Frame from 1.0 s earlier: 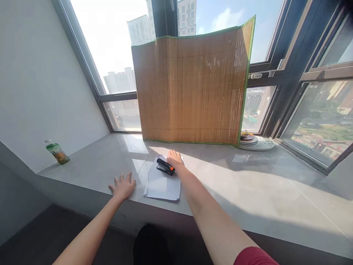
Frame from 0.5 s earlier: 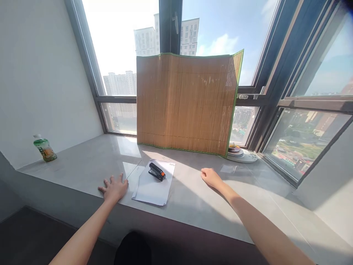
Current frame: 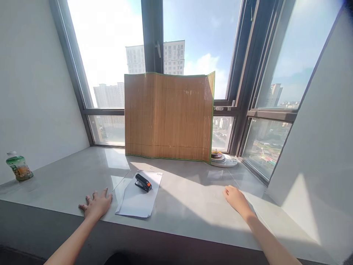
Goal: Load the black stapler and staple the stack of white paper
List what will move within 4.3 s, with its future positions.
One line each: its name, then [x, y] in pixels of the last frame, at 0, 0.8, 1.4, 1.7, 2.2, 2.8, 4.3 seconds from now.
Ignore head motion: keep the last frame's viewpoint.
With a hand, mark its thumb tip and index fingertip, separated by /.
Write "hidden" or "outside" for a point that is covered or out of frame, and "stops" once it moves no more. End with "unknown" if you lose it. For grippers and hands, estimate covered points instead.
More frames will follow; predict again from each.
black stapler with orange end: [143, 183] [143, 183] [143, 183] [159, 187] [183, 191] [188, 188] [190, 190]
stack of white paper: [140, 195] [140, 195] [143, 196] [159, 200] [186, 205] [189, 203] [190, 206]
left hand: [109, 193]/[104, 190] [120, 190]/[124, 190] [138, 196]/[138, 187] [153, 201]/[153, 190] [182, 204]/[176, 189] [186, 204]/[176, 191] [178, 198]/[177, 189]
right hand: [227, 192]/[229, 198] [227, 191]/[228, 197] [227, 190]/[228, 197] [227, 190]/[227, 198] [222, 188]/[225, 195] [190, 192]/[186, 185] [196, 187]/[191, 184]

